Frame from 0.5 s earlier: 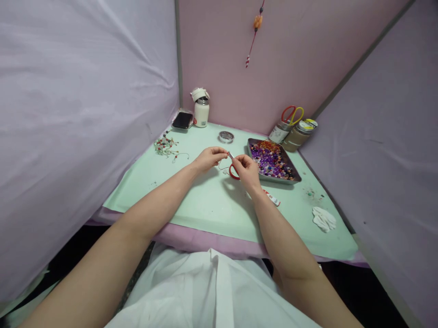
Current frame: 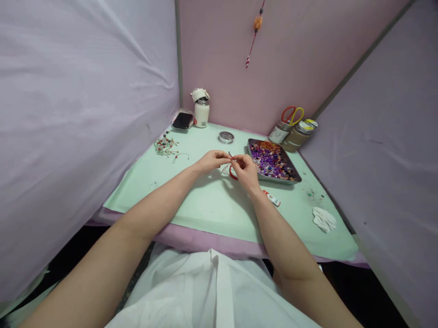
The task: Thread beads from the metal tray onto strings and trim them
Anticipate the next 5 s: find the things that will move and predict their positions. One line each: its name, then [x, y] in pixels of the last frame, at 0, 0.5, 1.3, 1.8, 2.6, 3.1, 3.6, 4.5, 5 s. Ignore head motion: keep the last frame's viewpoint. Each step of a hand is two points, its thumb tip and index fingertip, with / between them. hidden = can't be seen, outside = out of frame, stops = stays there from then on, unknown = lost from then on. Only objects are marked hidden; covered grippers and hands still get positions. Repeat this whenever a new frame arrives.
thin red string with beads: [225, 167] [227, 167] [231, 162] [232, 158] [226, 151] [226, 151] [224, 155] [214, 162] [214, 161]
left hand: [231, 161]/[231, 161] [230, 160]/[230, 160] [229, 158]/[228, 159] [225, 157]/[222, 155] [212, 144]/[215, 143] [210, 147]/[211, 147] [205, 153]/[207, 156] [233, 155]/[233, 160] [230, 155]/[229, 159]
right hand: [233, 161]/[232, 159] [238, 158]/[238, 161] [240, 155]/[241, 159] [243, 154]/[243, 157] [246, 155]/[244, 160] [256, 154]/[253, 158] [264, 154]/[261, 157] [235, 158]/[234, 164] [234, 159]/[234, 164]

